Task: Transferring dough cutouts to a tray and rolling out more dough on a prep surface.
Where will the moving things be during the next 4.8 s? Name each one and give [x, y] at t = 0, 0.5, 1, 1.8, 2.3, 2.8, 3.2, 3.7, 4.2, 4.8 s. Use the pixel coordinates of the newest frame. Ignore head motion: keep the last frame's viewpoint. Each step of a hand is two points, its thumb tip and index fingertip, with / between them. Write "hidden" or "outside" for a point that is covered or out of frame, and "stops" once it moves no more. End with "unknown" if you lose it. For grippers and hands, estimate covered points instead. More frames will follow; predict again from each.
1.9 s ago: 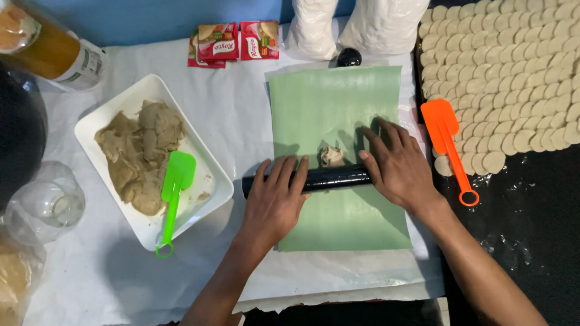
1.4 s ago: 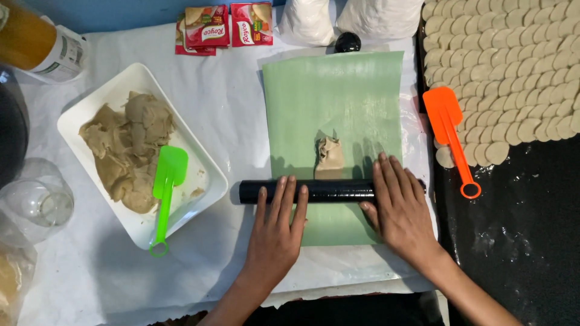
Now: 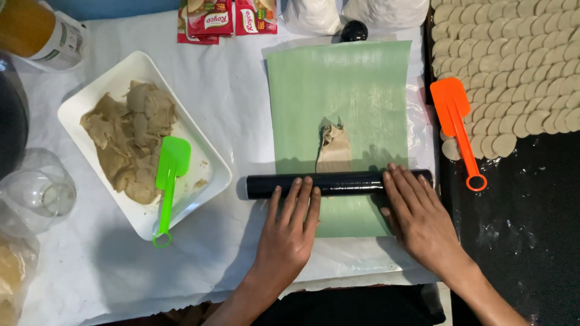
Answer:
black rolling pin: [339, 184] [334, 196] [330, 173] [329, 133] [324, 155] [328, 172] [332, 169] [336, 182] [330, 137] [324, 143]
green prep sheet: [340, 140] [340, 150] [344, 177] stops
flattened piece of dough: [333, 158] [334, 167] [335, 186] stops
left hand: [317, 222]/[315, 191] [314, 216]/[306, 186] [312, 188]/[315, 161] [316, 98]/[291, 62] [315, 173]/[312, 138] [329, 171]/[308, 136] [326, 167]/[304, 132] [334, 185]/[308, 151] [315, 86]/[286, 51] [311, 166]/[298, 136]
right hand: [383, 210]/[387, 173] [367, 254]/[349, 227] [370, 184]/[378, 147] [370, 81]/[386, 53] [377, 134]/[380, 119] [365, 140]/[371, 105] [370, 141]/[382, 100] [373, 166]/[383, 130] [373, 65]/[389, 35] [358, 261]/[359, 219]

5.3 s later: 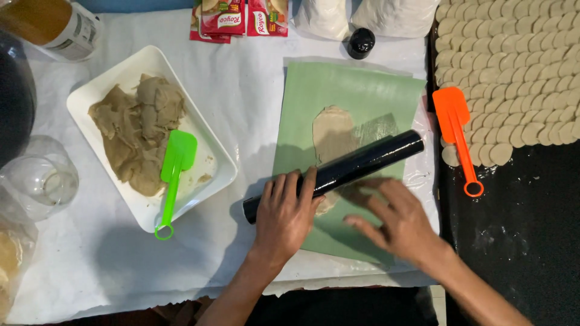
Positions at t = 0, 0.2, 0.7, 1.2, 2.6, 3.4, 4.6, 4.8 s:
black rolling pin: [334, 176] [330, 179] [327, 170] [338, 201] [342, 190] [342, 175] [338, 204] [339, 188]
left hand: [321, 199]/[312, 168] [320, 200]/[309, 168] [324, 183]/[298, 149] [311, 237]/[318, 205] [325, 218]/[321, 183] [332, 148]/[316, 110] [317, 224]/[314, 198] [326, 198]/[308, 162]
right hand: [347, 221]/[356, 197] [354, 158]/[360, 123] [362, 146]/[368, 109] [382, 218]/[388, 183] [384, 215]/[401, 179] [373, 145]/[396, 112] [372, 231]/[374, 202] [363, 199]/[373, 162]

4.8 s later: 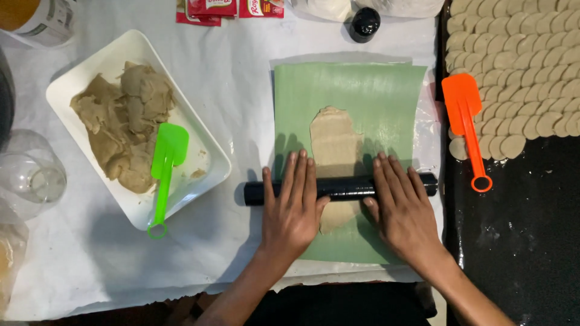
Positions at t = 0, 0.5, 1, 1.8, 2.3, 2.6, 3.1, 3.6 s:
black rolling pin: [341, 189] [338, 173] [343, 161] [342, 100] [347, 75] [345, 95] [342, 122] [343, 124]
left hand: [327, 199]/[309, 162] [331, 175]/[314, 138] [325, 161]/[307, 124] [328, 65]/[319, 48] [324, 95]/[317, 56] [320, 114]/[313, 73] [317, 132]/[306, 99] [318, 117]/[298, 76]
right hand: [366, 201]/[378, 162] [362, 167]/[379, 128] [361, 165]/[374, 131] [391, 20]/[399, 25] [408, 18]/[413, 30] [382, 58]/[393, 50] [370, 122]/[395, 81] [373, 111]/[404, 66]

